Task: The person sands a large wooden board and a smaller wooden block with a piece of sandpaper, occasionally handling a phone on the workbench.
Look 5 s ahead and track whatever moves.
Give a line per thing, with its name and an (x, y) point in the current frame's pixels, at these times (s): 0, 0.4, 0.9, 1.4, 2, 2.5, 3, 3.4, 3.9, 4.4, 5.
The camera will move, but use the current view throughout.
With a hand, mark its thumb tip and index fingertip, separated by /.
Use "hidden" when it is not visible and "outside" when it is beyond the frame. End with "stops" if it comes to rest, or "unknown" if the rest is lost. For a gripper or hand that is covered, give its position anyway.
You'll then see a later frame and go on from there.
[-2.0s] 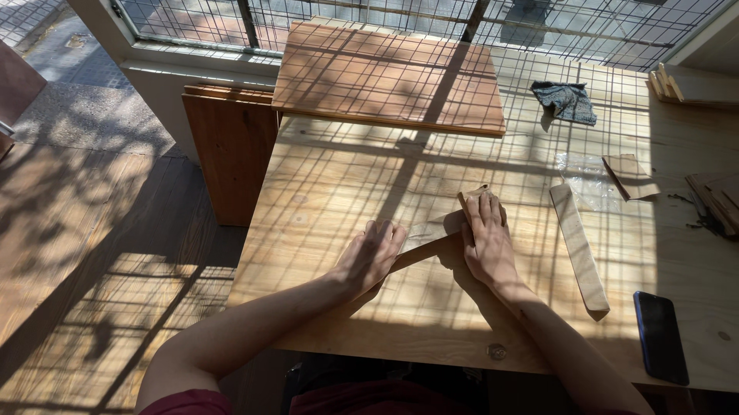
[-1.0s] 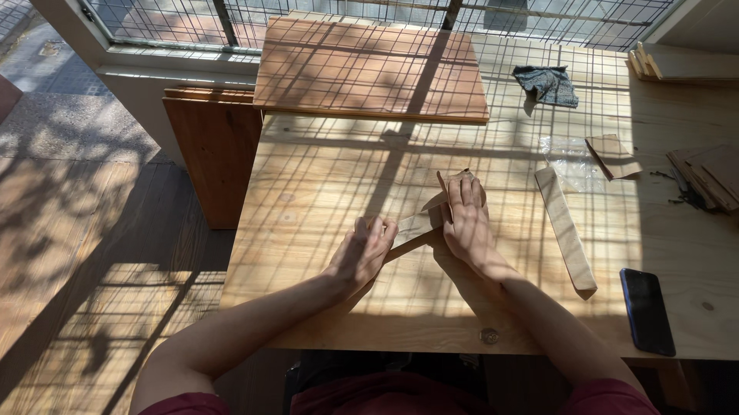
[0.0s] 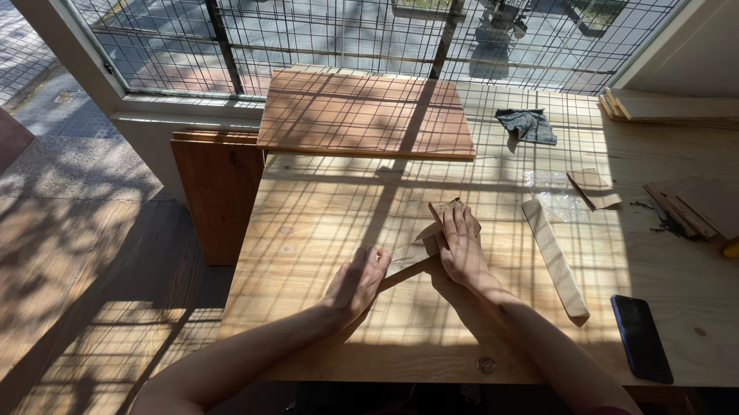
left hand: (370, 271)/(377, 255) (357, 247)/(370, 231) (368, 250)/(371, 233) (373, 262)/(374, 241) (370, 258)/(370, 244) (368, 260)/(374, 242) (370, 260)/(373, 239) (370, 261)/(371, 242) (364, 241)/(354, 223) (340, 221)/(337, 206) (377, 265)/(377, 216)
right hand: (434, 238)/(446, 210) (482, 215)/(486, 192) (484, 220)/(470, 221) (427, 251)/(437, 217) (415, 242)/(425, 207) (406, 259)/(400, 226) (416, 250)/(413, 217) (424, 245)/(422, 213) (499, 214)/(501, 203) (480, 220)/(476, 208) (456, 232)/(452, 240)

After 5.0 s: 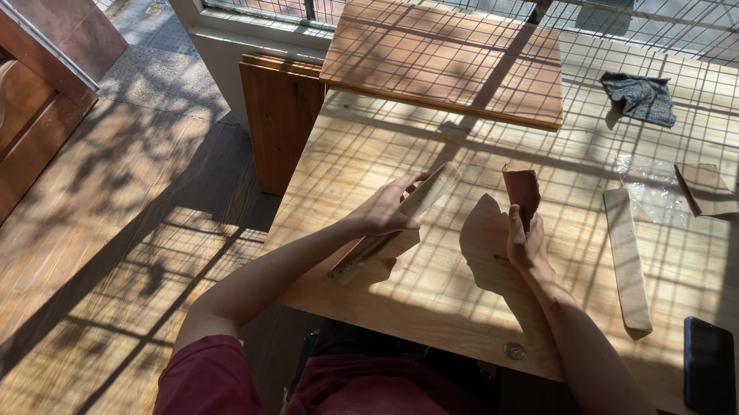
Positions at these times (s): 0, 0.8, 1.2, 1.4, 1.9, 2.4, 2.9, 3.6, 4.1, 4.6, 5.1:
left hand: (422, 224)/(432, 172) (421, 211)/(421, 205) (416, 212)/(420, 204) (415, 218)/(420, 205) (417, 218)/(420, 204) (406, 213)/(409, 200) (407, 215)/(411, 202) (409, 211)/(413, 197) (419, 202)/(426, 192) (431, 202)/(436, 174) (426, 213)/(438, 180)
right hand: (517, 206)/(509, 214) (443, 229)/(456, 192) (434, 233)/(450, 191) (441, 228)/(454, 190) (444, 225)/(461, 188) (431, 244)/(445, 203) (452, 217)/(471, 179) (436, 251)/(454, 208) (570, 206)/(561, 186) (552, 213)/(532, 194) (531, 216)/(510, 195)

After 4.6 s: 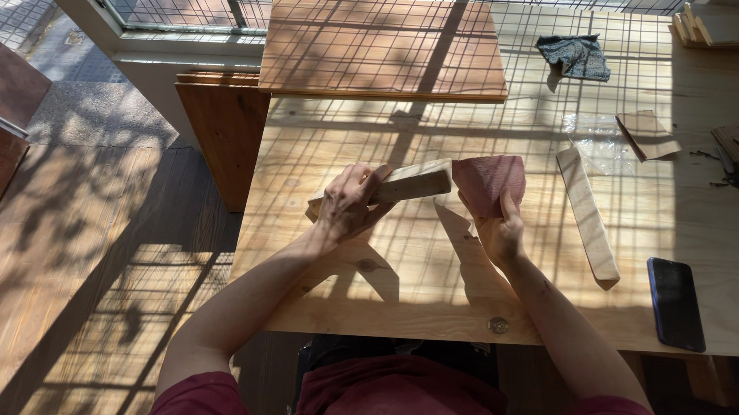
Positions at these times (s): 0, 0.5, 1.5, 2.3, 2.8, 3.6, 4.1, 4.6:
left hand: (390, 197)/(389, 170) (388, 209)/(392, 175) (408, 218)/(394, 193) (397, 211)/(391, 185) (407, 213)/(379, 191) (387, 209)/(372, 179) (385, 220)/(375, 192) (385, 215)/(375, 193)
right hand: (508, 187)/(487, 171) (489, 193)/(466, 176) (516, 177)/(517, 166) (413, 224)/(415, 186) (426, 209)/(412, 177) (472, 184)/(462, 176) (415, 218)/(411, 180) (425, 206)/(419, 170)

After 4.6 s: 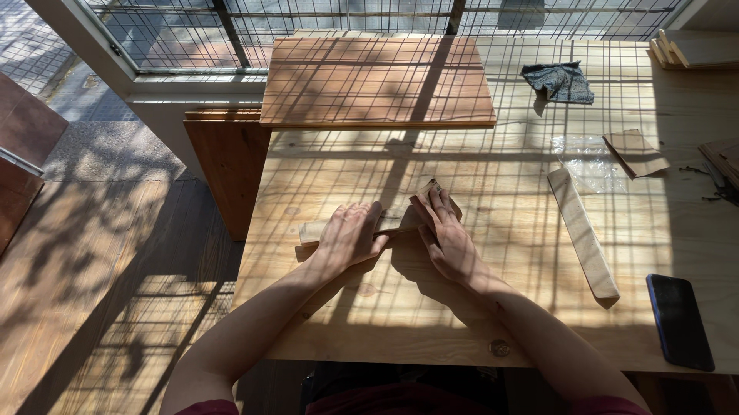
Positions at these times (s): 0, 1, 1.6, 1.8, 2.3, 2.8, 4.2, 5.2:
left hand: (384, 240)/(374, 219) (379, 227)/(363, 208) (380, 233)/(368, 212) (381, 242)/(386, 208) (371, 242)/(376, 224) (374, 240)/(377, 227) (373, 246)/(383, 220) (379, 233)/(379, 219)
right hand: (422, 230)/(414, 196) (439, 226)/(434, 201) (445, 223)/(436, 205) (451, 222)/(443, 205) (418, 239)/(412, 207) (424, 258)/(406, 214) (411, 240)/(418, 203) (503, 189)/(505, 187)

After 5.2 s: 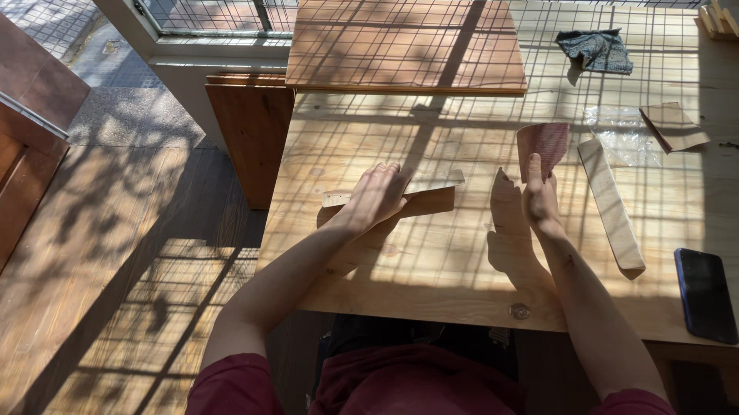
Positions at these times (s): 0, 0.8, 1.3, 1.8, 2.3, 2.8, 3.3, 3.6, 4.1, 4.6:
left hand: (403, 198)/(403, 185) (412, 185)/(416, 168) (399, 214)/(404, 190) (364, 223)/(369, 199) (367, 222)/(372, 203) (369, 227)/(371, 205) (369, 227)/(369, 205) (369, 227)/(369, 204) (372, 218)/(366, 207) (367, 209)/(367, 179)
right hand: (535, 157)/(534, 157) (458, 202)/(450, 165) (448, 203)/(449, 172) (441, 202)/(446, 168) (418, 205)/(423, 173) (402, 223)/(404, 186) (424, 205)/(428, 170) (431, 201)/(434, 166) (445, 208)/(442, 173) (484, 182)/(483, 162)

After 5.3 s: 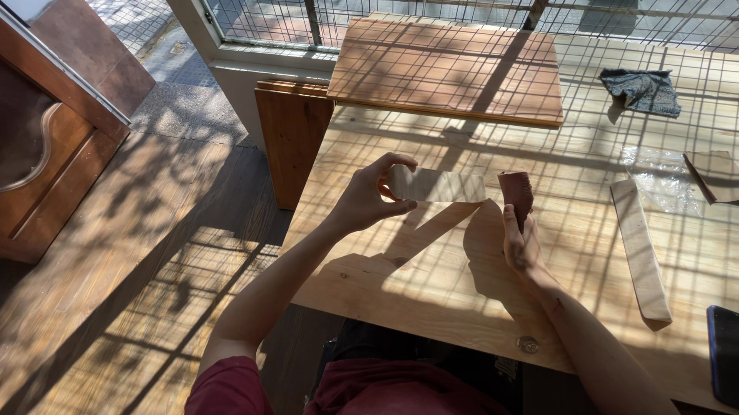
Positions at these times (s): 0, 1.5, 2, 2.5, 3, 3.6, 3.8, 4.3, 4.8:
left hand: (414, 204)/(414, 162) (405, 221)/(403, 194) (407, 220)/(404, 194) (407, 223)/(403, 196) (409, 222)/(402, 196) (410, 222)/(402, 197) (411, 220)/(403, 197) (401, 212)/(404, 198) (394, 215)/(404, 198)
right hand: (511, 210)/(500, 212) (451, 228)/(456, 197) (433, 220)/(442, 188) (440, 230)/(450, 197) (463, 220)/(477, 186) (442, 226)/(460, 194) (458, 211)/(474, 180) (433, 227)/(440, 189) (445, 215)/(457, 178)

